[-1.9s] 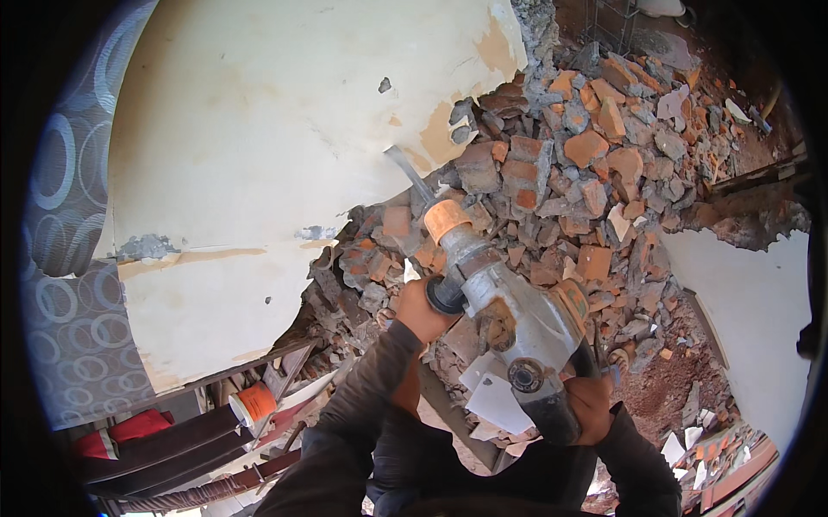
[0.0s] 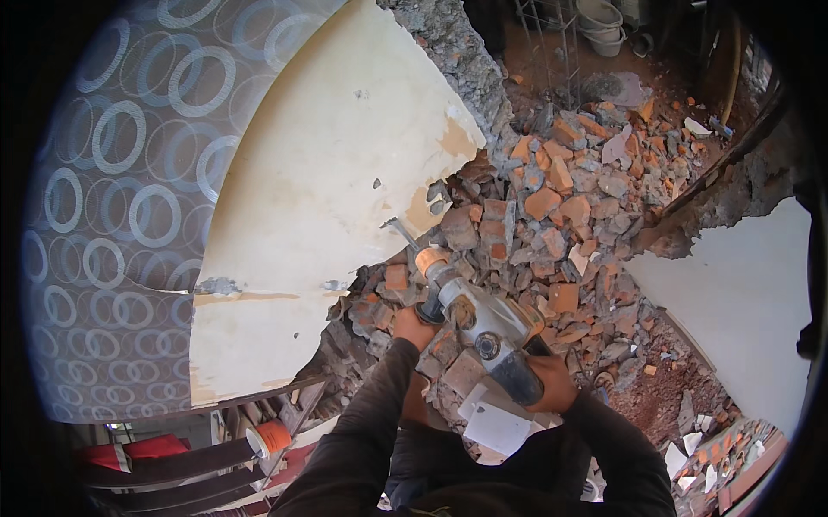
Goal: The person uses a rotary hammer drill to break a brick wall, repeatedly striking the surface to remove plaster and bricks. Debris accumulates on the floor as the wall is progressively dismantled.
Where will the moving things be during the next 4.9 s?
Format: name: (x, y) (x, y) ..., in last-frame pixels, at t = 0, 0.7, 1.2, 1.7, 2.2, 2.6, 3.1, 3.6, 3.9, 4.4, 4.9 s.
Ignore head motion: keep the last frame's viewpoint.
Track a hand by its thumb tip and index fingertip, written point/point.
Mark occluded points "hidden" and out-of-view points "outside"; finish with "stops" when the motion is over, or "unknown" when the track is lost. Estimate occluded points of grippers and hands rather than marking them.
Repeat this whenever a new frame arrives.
grey and orange rotary hammer drill: (485, 323) (488, 319) (502, 321) (498, 329) (494, 331) (491, 330) (479, 322) (482, 304) (477, 299) (501, 305) (506, 399)
left hand: (440, 318)/(429, 310) (447, 315)/(437, 308) (442, 309)/(456, 305) (460, 320)/(447, 313) (462, 327)/(441, 310) (461, 328)/(436, 310) (444, 317)/(424, 301) (446, 301)/(438, 292) (439, 296)/(431, 291) (454, 316)/(444, 315) (459, 400)/(449, 391)
right hand: (517, 397)/(518, 374) (528, 400)/(526, 370) (536, 383)/(527, 366) (528, 390)/(516, 369) (530, 390)/(516, 368) (529, 386)/(513, 365) (527, 394)/(510, 367) (536, 376)/(522, 343) (518, 372)/(517, 340) (533, 352)/(544, 330) (528, 423)/(531, 414)

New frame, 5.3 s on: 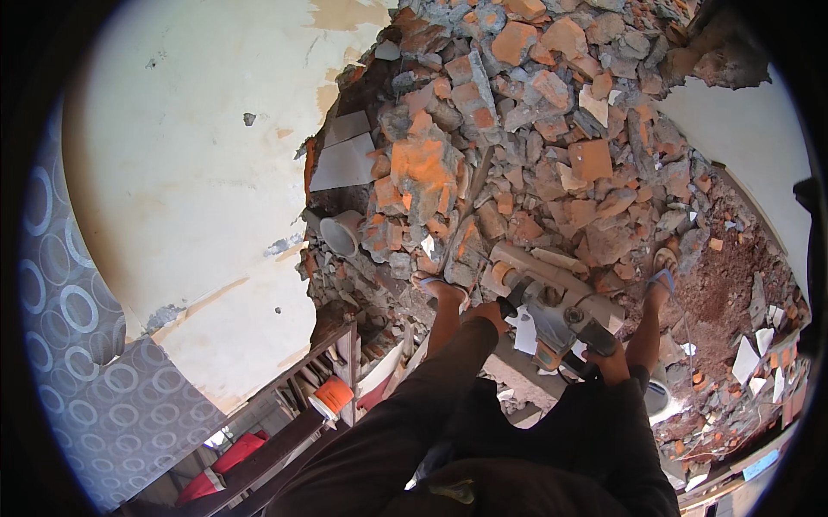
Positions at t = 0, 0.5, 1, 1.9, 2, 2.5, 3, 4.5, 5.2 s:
grey and orange rotary hammer drill: (554, 317) (481, 231) (437, 216) (409, 187) (412, 183) (408, 173) (398, 173) (393, 182) (431, 214)
left hand: (503, 322)/(494, 312) (392, 253)/(384, 230) (349, 239)/(346, 223) (329, 214)/(319, 213) (323, 211)/(316, 209) (330, 204)/(321, 201) (373, 194)/(367, 193) (364, 192)/(359, 189) (384, 231)/(370, 222)
right hand: (585, 355)/(587, 343) (526, 285)/(534, 257) (483, 266)/(503, 240) (453, 220)/(465, 199) (449, 213)/(463, 190) (449, 192)/(454, 180) (441, 240)/(436, 213) (448, 262)/(439, 249) (482, 294)/(475, 271)

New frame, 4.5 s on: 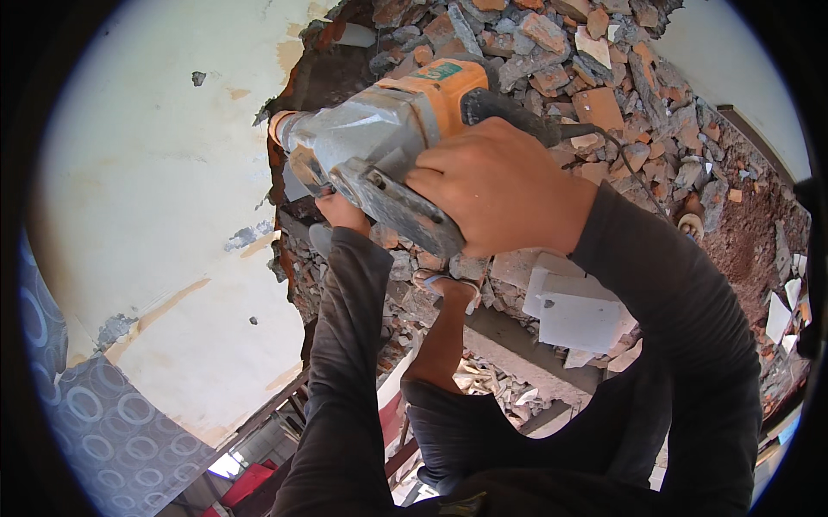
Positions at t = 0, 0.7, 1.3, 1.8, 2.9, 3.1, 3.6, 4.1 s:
grey and orange rotary hammer drill: (375, 142) (426, 178) (408, 181) (417, 218) (397, 211) (423, 228) (406, 196) (564, 287)
left hand: (345, 171)/(340, 171) (372, 215)/(355, 208) (358, 213)/(357, 217) (328, 259)/(314, 257) (297, 241)/(282, 225) (316, 259)/(299, 240) (306, 237)/(291, 220) (484, 309)/(468, 288)
right hand: (457, 217)/(442, 199) (509, 260)/(495, 227) (487, 261)/(472, 214) (488, 292)/(503, 247) (447, 244)/(449, 232) (482, 274)/(485, 260) (472, 241)/(475, 218) (607, 324)/(604, 310)

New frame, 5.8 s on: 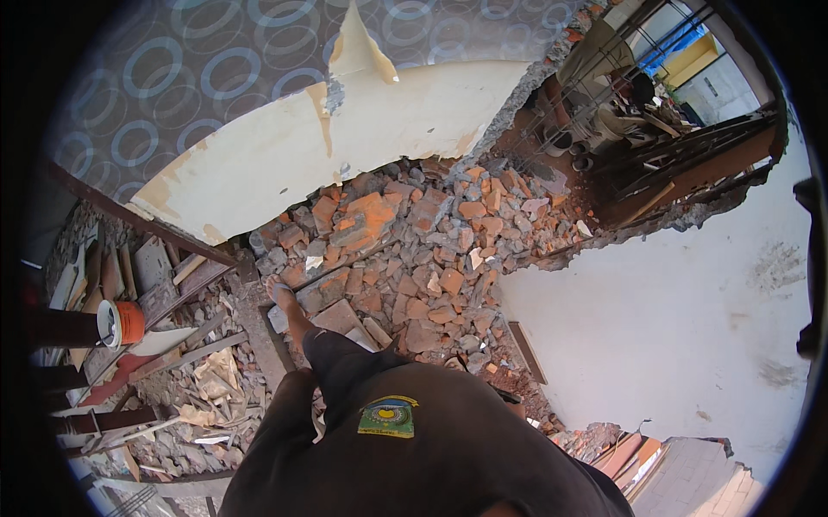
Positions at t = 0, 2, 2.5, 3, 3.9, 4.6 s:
grey and orange rotary hammer drill: hidden (451, 360) (469, 367) (437, 379) (449, 411) (457, 413)
stack of white tiles: (361, 339) (361, 339) (361, 339) (361, 339) (366, 367) (378, 392)
right hand: (495, 403)/(502, 406) (462, 375)/(466, 369) (486, 381)/(489, 375) (454, 397)/(456, 396) (459, 441)/(461, 432) (464, 440)/(465, 433)

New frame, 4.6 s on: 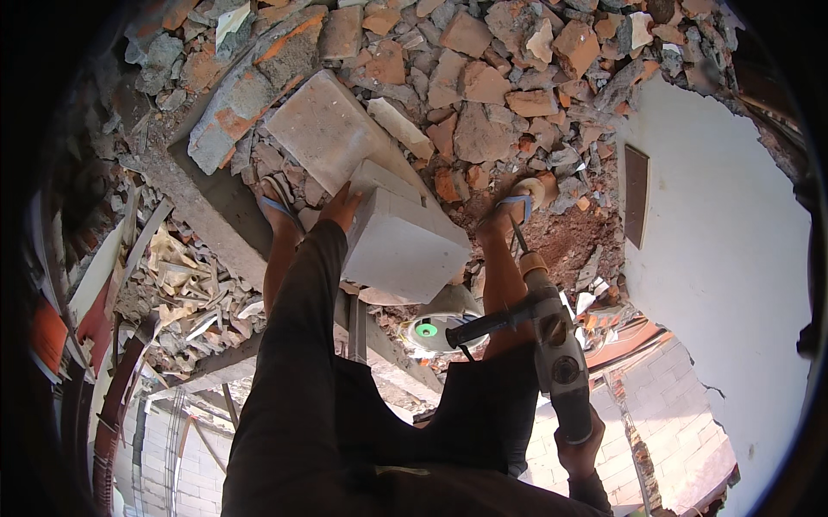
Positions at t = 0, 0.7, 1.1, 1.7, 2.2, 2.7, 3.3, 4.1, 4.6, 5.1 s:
grey and orange rotary hammer drill: (559, 355) (530, 369) (477, 410) (368, 354) (348, 344) (353, 321) hidden hidden hidden hidden
stack of white tiles: (401, 240) (381, 259) (310, 423) stops
left hand: (358, 192)/(347, 180) (394, 306)/(380, 270) (411, 350)/(410, 335) (311, 320)/(297, 295) (293, 290)/(271, 275) (265, 271)/(245, 260) outside unknown
right hand: (563, 429)/(568, 414) (546, 434)/(552, 410) outside (450, 479)/(465, 440) (435, 462)/(439, 432) (445, 435)/(449, 408) unknown

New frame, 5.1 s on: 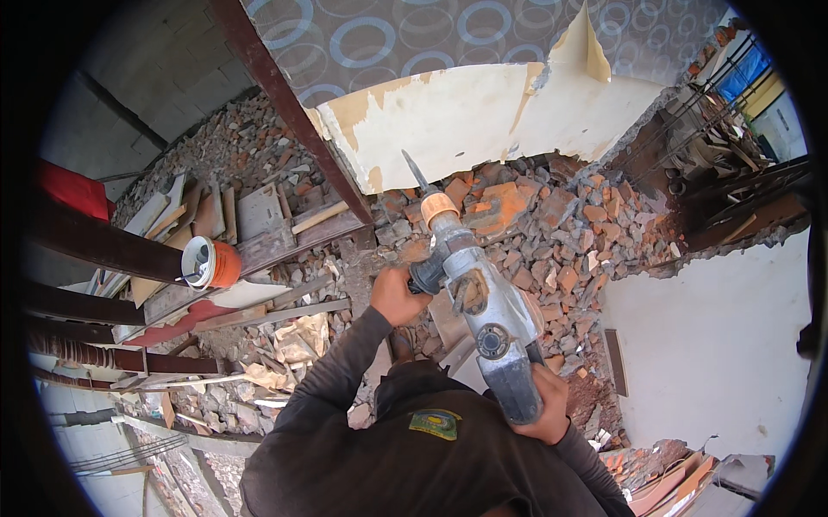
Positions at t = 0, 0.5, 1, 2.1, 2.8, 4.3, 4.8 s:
grey and orange rotary hammer drill: (489, 310) (474, 305) (466, 283) (494, 311) (472, 292) (488, 293) (490, 280)
left hand: (429, 293)/(423, 286) (407, 287)/(403, 274) (408, 265)/(397, 256) (431, 294)/(417, 283) (417, 275)/(412, 268) (454, 254)/(451, 251) (454, 249)/(451, 248)
right hand: (504, 405)/(514, 377) (496, 405)/(505, 370) (493, 390)/(502, 356) (500, 389)/(507, 369) (488, 383)/(498, 355) (481, 382)/(488, 357) (496, 373)/(503, 351)

